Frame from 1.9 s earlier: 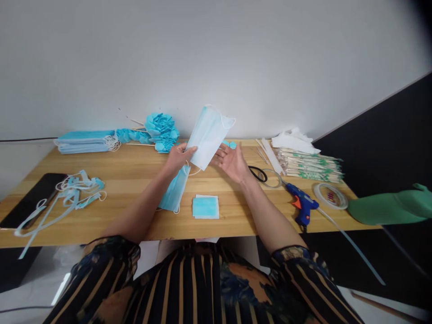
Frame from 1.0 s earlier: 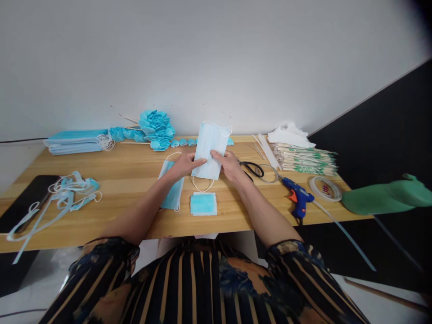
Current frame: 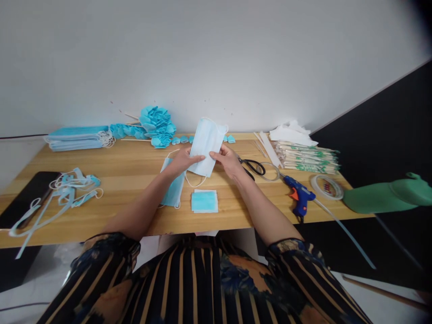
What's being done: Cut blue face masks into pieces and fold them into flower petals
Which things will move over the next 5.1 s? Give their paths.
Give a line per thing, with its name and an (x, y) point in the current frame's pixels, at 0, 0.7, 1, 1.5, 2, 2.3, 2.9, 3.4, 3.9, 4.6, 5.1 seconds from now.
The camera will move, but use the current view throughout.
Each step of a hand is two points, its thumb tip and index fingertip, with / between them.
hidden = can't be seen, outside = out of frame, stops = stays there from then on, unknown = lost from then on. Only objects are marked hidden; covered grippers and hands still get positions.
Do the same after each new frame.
pale blue face mask: (207, 148) (211, 151) (211, 151) (210, 157) (205, 161) (206, 156) (212, 142) (185, 140) (178, 138) (175, 130) hidden
black-handled scissors: (248, 165) (248, 165) (248, 165) (248, 165) (248, 165) (248, 165) (248, 165) (248, 165) (241, 167) (217, 166) (201, 150)
left hand: (207, 158)/(203, 154) (199, 146)/(196, 152) (200, 147)/(199, 153) (202, 151)/(199, 153) (202, 152)/(198, 157) (191, 139)/(201, 148) (190, 161)/(208, 152) (188, 138)/(192, 137) (175, 130)/(191, 136) (192, 136)/(187, 132) unknown
right hand: (209, 152)/(210, 147) (220, 142)/(223, 139) (220, 142)/(223, 139) (222, 141)/(222, 138) (221, 143)/(222, 138) (225, 141)/(227, 135) (232, 140)/(236, 134) (218, 145)/(214, 138) (245, 168)/(243, 163) (225, 174)/(215, 162) (208, 158)/(197, 154)

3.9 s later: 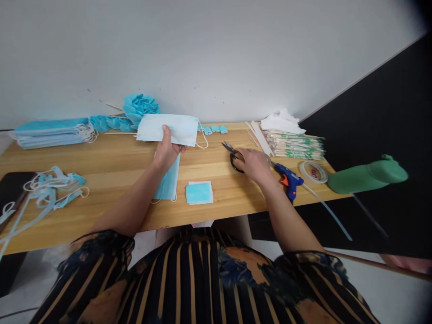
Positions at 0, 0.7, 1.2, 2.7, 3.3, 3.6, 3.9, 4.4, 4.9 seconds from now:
pale blue face mask: (168, 129) (164, 120) hidden (169, 131) stops
black-handled scissors: (234, 155) (213, 153) (195, 140) (200, 142) stops
left hand: (163, 121)/(182, 126) (182, 126)/(177, 121) unknown
right hand: (238, 158)/(236, 152) (219, 163)/(207, 153) (201, 148)/(189, 145) (205, 149)/(197, 150) (206, 148)/(196, 151) (205, 147)/(196, 151) (205, 147)/(196, 151) (203, 148)/(194, 150) (203, 150)/(195, 151)

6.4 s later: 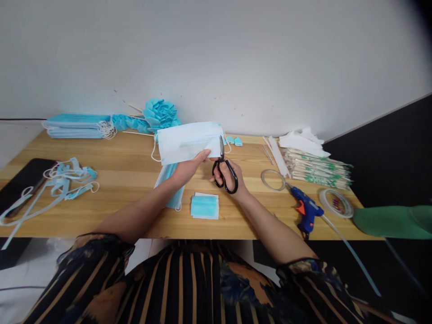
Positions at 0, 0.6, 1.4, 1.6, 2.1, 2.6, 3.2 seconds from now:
left hand: (210, 149)/(202, 159) (209, 147)/(203, 157) (206, 145)/(201, 151) (208, 147)/(203, 151) (205, 145)/(199, 148) (209, 150)/(202, 157) (210, 150)/(204, 161)
right hand: (220, 161)/(211, 162) (220, 161)/(211, 161) (224, 161)/(216, 164) (225, 160)/(218, 166) (222, 160)/(214, 164) (225, 157)/(220, 167) (223, 157)/(218, 167)

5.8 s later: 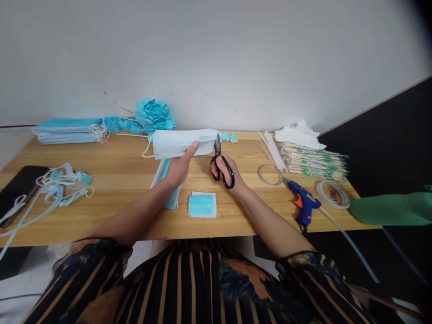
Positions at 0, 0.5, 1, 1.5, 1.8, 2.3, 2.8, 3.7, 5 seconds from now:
pale blue face mask: (186, 143) (189, 141) (186, 138) (183, 135) (181, 140) (186, 145) (191, 149) (191, 148) (179, 141)
right hand: (217, 156)/(209, 158) (220, 154)/(211, 155) (224, 152)/(213, 153) (212, 160)/(208, 159) (207, 164)/(206, 162) (214, 159)/(212, 165) (216, 157)/(216, 164) (215, 157)/(218, 167) (207, 161)/(207, 163)

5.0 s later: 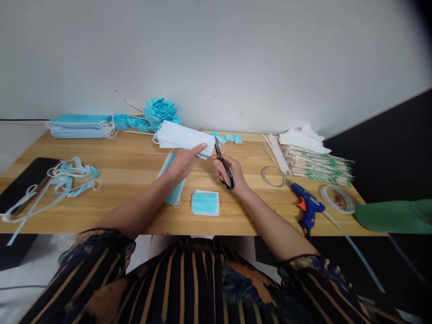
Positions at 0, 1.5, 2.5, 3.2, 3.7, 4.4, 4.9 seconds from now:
pale blue face mask: (186, 139) (182, 125) (182, 125) (182, 125) (184, 126) (188, 132) (187, 132)
left hand: (206, 142)/(200, 125) (203, 147)/(205, 127) (203, 147)/(206, 128) (203, 147)/(206, 127) (203, 145)/(204, 124) (209, 153)/(212, 130) (209, 154)/(212, 131)
right hand: (212, 159)/(212, 162) (209, 168)/(204, 165) (209, 168)/(204, 166) (208, 168)/(205, 167) stops

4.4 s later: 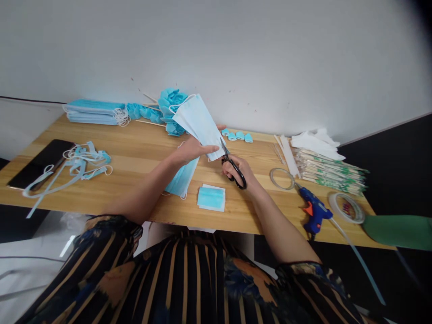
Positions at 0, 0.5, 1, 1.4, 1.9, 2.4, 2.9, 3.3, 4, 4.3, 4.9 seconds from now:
pale blue face mask: (201, 126) (201, 126) (200, 126) (204, 123) (205, 126) (208, 131) (209, 132) (208, 132) (208, 131) (209, 130) (213, 136)
left hand: (221, 149)/(225, 126) (221, 150)/(225, 127) (221, 150)/(225, 127) (216, 136)/(214, 129) (219, 140)/(215, 131) (222, 145)/(217, 136) (222, 145)/(217, 136) (222, 144)/(217, 137) (221, 140)/(216, 136) (221, 140)/(216, 134) (225, 146)/(219, 137)
right hand: (220, 162)/(216, 162) (219, 163)/(216, 163) (219, 163)/(216, 164) (220, 161)/(216, 160) (220, 161)/(220, 165) (222, 160)/(226, 169) stops

